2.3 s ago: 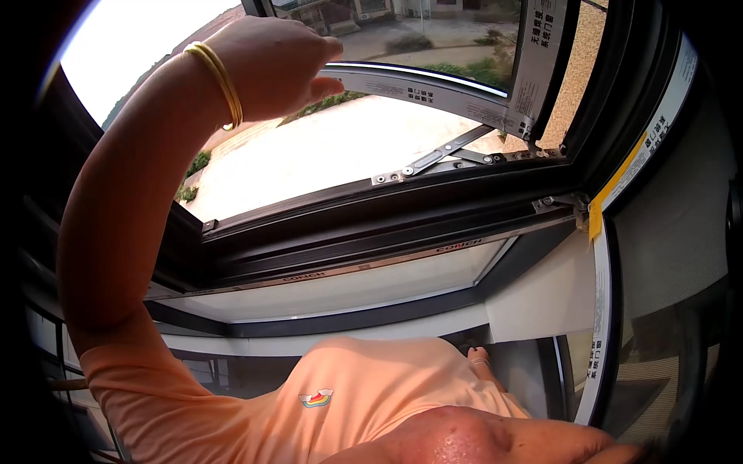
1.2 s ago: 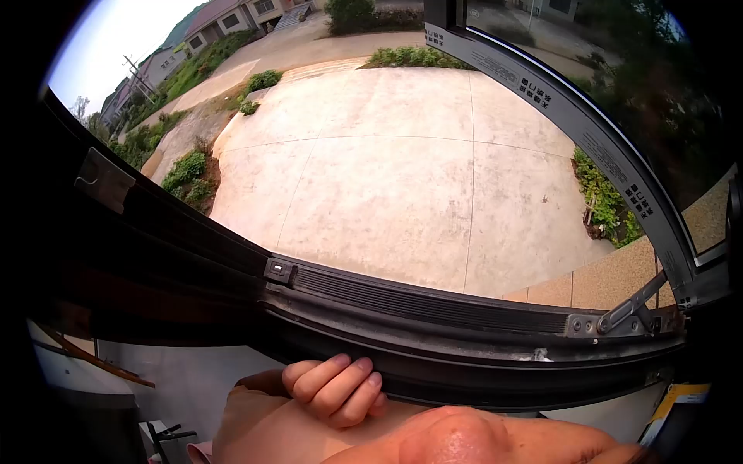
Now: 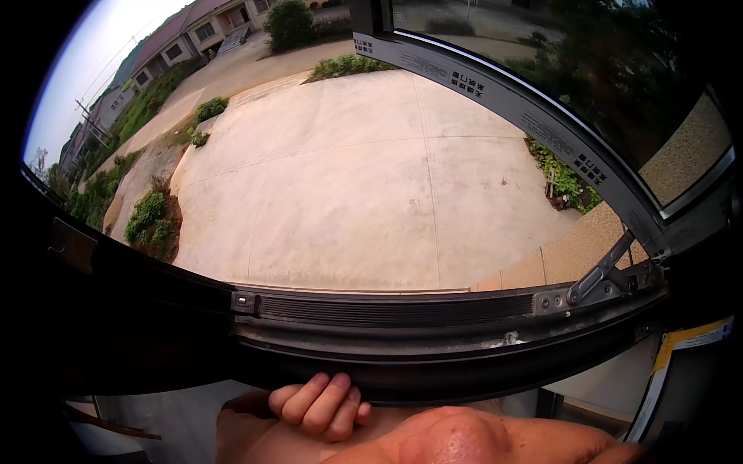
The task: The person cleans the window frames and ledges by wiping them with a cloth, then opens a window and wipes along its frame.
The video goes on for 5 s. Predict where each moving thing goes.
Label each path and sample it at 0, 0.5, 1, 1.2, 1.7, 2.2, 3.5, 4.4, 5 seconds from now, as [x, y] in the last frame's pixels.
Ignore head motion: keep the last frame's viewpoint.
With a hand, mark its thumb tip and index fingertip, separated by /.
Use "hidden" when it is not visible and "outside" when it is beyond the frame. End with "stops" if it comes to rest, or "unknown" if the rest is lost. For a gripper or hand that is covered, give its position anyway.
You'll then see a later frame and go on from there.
right hand: [477, 359]/[478, 363] [474, 362]/[474, 366] [477, 370]/[478, 373] [475, 374]/[478, 376] [472, 370]/[476, 370] [475, 374]/[478, 377] [475, 411]/[475, 415] [483, 412]/[482, 415] [489, 403]/[492, 403]

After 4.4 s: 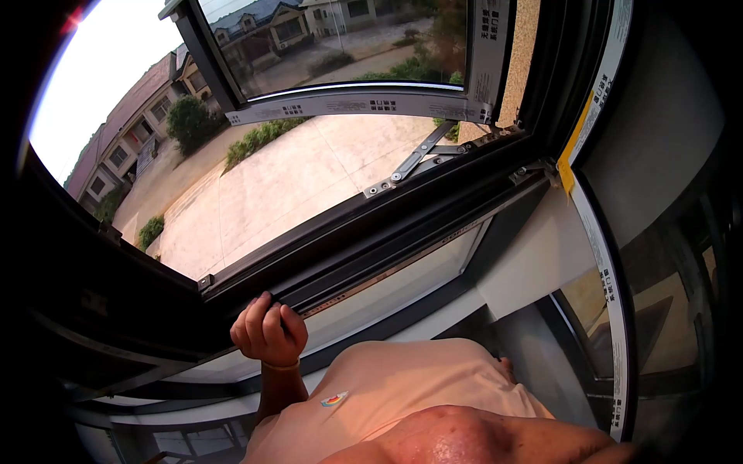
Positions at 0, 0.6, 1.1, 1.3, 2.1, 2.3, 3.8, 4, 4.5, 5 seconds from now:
dark gray and green cloth: hidden hidden hidden hidden [506, 294] [509, 273] [499, 258] [487, 262] [446, 291] [512, 241]
right hand: [494, 359]/[497, 362] [491, 345]/[495, 345] [494, 385]/[496, 389] [490, 398]/[491, 402] [531, 281]/[534, 273] [539, 249]/[545, 239] [516, 203]/[523, 173] [510, 206]/[512, 175] [456, 232]/[445, 210] [470, 172]/[474, 165]

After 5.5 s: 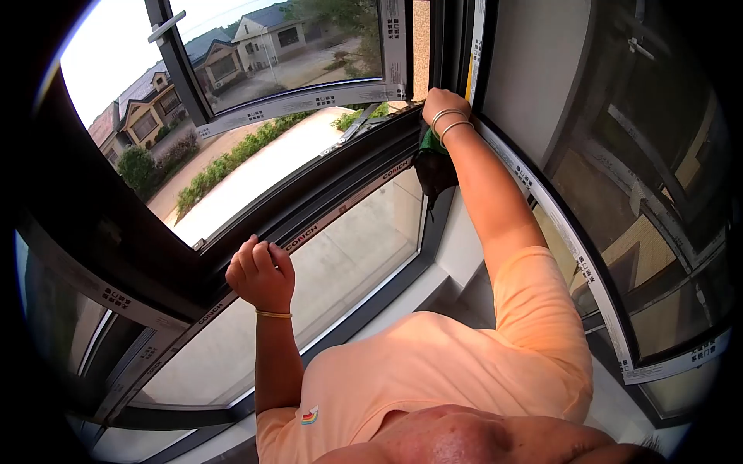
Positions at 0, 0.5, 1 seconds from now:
dark gray and green cloth: [433, 162] [402, 195] [405, 308]
left hand: [267, 244]/[264, 246] [267, 244]/[265, 245] [278, 315]/[275, 310]
right hand: [433, 105]/[433, 104] [379, 151]/[380, 148] [397, 277]/[394, 272]

